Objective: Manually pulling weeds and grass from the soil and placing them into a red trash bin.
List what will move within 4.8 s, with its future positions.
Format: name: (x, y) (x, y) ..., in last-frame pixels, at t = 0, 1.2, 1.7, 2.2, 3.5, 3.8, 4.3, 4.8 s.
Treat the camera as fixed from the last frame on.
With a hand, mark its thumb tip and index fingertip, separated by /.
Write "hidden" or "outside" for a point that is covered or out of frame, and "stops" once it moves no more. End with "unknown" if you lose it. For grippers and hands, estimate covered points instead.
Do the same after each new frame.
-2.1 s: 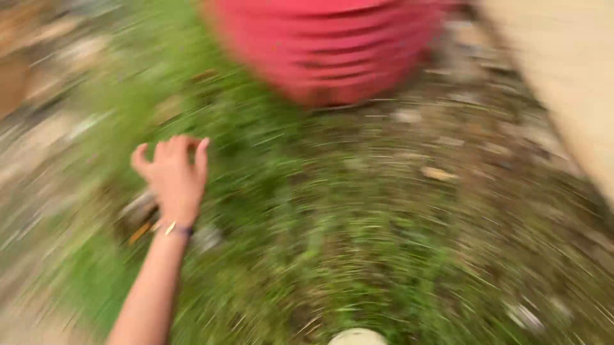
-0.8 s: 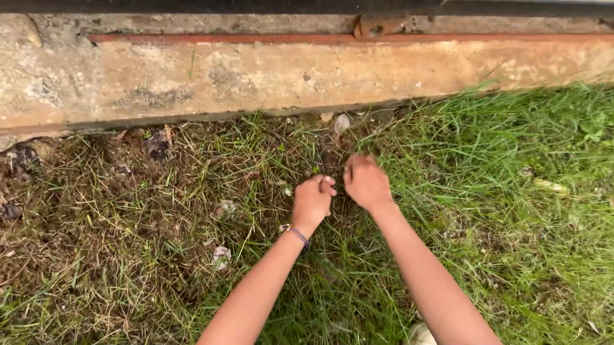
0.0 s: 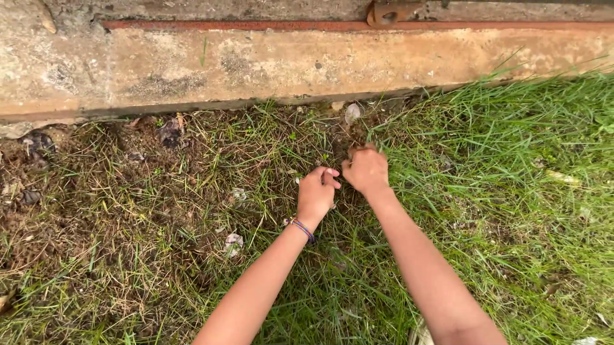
bunch of pulled grass: hidden hidden (251, 177) hidden (287, 217) (311, 216) (309, 221) (306, 221)
left hand: (329, 174)/(338, 177) (267, 176)/(281, 174) (261, 175)/(269, 176) (200, 191)/(207, 180) (292, 202)/(305, 208) (316, 200)/(326, 207) (312, 203)/(322, 210) (307, 210)/(317, 214)
right hand: (348, 164)/(353, 166) (310, 135)/(317, 137) (262, 194)/(261, 181) (283, 223)/(288, 205) (353, 217)/(361, 219) (336, 218)/(344, 220) (331, 226)/(329, 237) (336, 207)/(341, 204)

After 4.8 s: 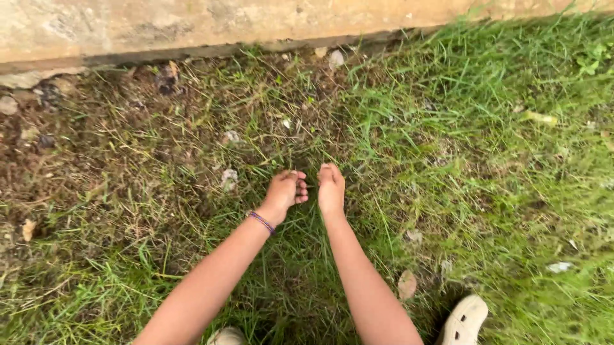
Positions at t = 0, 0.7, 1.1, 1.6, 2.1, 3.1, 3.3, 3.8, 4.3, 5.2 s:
bunch of pulled grass: (295, 184) (300, 177) (304, 166) (312, 174) (313, 187) (312, 181) (269, 152) (299, 174) (306, 178) (235, 138)
left hand: (295, 174)/(305, 177) (287, 150)/(322, 168) (306, 151)/(317, 157) (313, 158)/(320, 167) (313, 164)/(322, 173) (314, 154)/(321, 166) (274, 131)/(281, 137) (297, 166)/(300, 176) (316, 176)/(307, 181) (255, 139)/(254, 140)
right hand: (323, 170)/(329, 167) (313, 188)/(311, 182) (347, 170)/(354, 157) (320, 182)/(322, 191) (409, 158)/(423, 144) (398, 191)/(386, 194) (359, 178)/(355, 176) (306, 172)/(311, 184) (313, 192)/(316, 199) (279, 144)/(296, 142)

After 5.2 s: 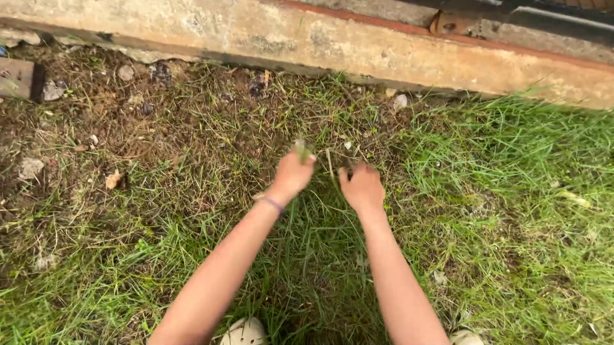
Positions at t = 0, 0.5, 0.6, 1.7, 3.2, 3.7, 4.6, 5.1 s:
bunch of pulled grass: (303, 155) (336, 188) (330, 185) (337, 164) (274, 165) (306, 165) (289, 153) (264, 169)
left hand: (322, 161)/(318, 161) (342, 199)/(330, 197) (334, 201)/(324, 204) (327, 171)/(325, 172) (271, 148)/(280, 155) (304, 139)/(312, 150) (292, 141)/(304, 148) (270, 162)/(280, 162)
right hand: (341, 170)/(355, 173) (337, 212)/(336, 219) (329, 215)/(324, 230) (360, 183)/(360, 186) (318, 146)/(330, 143) (311, 154)/(315, 154) (351, 108)/(346, 105) (322, 114)/(321, 122)

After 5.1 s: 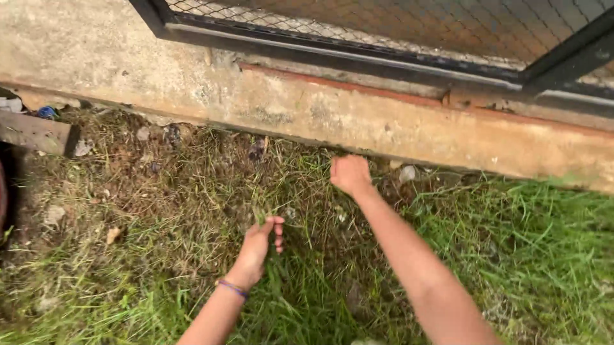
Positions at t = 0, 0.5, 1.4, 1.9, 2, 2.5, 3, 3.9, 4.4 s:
bunch of pulled grass: (266, 228) (315, 163) (299, 155) (333, 232) (341, 240) (320, 251) (321, 250) (319, 240) (318, 242)
left hand: (273, 221)/(284, 222) (323, 167)/(310, 161) (305, 158)/(299, 160) (338, 212)/(349, 212) (340, 211)/(353, 214) (324, 227)/(334, 226) (324, 228)/(335, 228) (320, 215)/(326, 217) (320, 217)/(326, 218)
right hand: (340, 171)/(338, 179) (346, 170)/(349, 174) (352, 182)/(351, 180) (358, 197)/(356, 195) (349, 218)/(349, 216) (365, 212)/(370, 206) (368, 207)/(369, 205) (347, 187)/(346, 185) (352, 181)/(350, 170)

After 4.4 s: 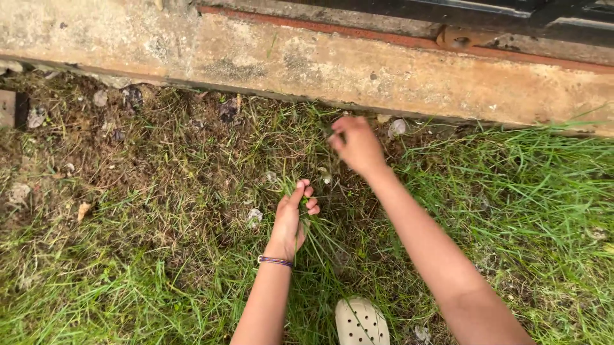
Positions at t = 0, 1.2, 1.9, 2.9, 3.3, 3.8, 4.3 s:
bunch of pulled grass: (302, 209) (312, 197) (310, 218) (304, 223) (307, 225) (281, 219) (256, 230)
left hand: (303, 182)/(310, 183) (309, 201)/(324, 176) (306, 189)/(316, 188) (300, 197)/(312, 198) (301, 195)/(316, 193) (275, 191)/(285, 192) (244, 205)/(256, 202)
right hand: (336, 141)/(334, 128) (338, 180)/(329, 156) (398, 183)/(401, 172) (352, 199)/(353, 194) (341, 195)/(340, 195) (296, 154)/(302, 138) (299, 143)/(296, 145)

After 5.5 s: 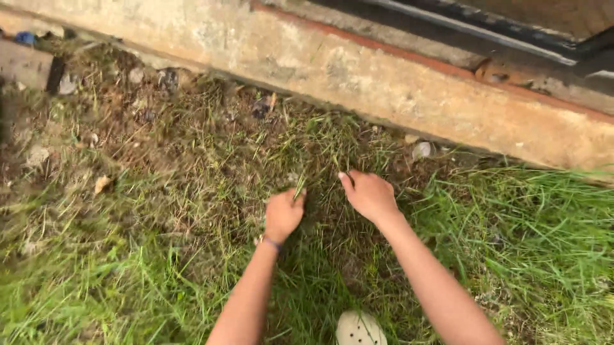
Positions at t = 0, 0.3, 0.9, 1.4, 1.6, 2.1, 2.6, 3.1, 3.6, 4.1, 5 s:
bunch of pulled grass: (298, 192) (286, 182) (294, 175) (318, 205) (375, 208) (338, 179) (237, 183) outside outside hidden hidden
left hand: (300, 191)/(300, 203) (294, 186)/(299, 201) (301, 172)/(305, 190) (324, 224)/(323, 227) (372, 222)/(379, 224) (336, 152)/(360, 162) (245, 165)/(256, 149) outside outside outside (359, 292)/(387, 282)
right hand: (338, 175)/(347, 178) (338, 175)/(351, 187) (374, 161)/(371, 167) (368, 160)/(368, 170) (369, 150)/(363, 150) (342, 193)/(335, 188) (249, 206)/(257, 184) (130, 310)/(126, 296) (50, 323)/(79, 319) unknown

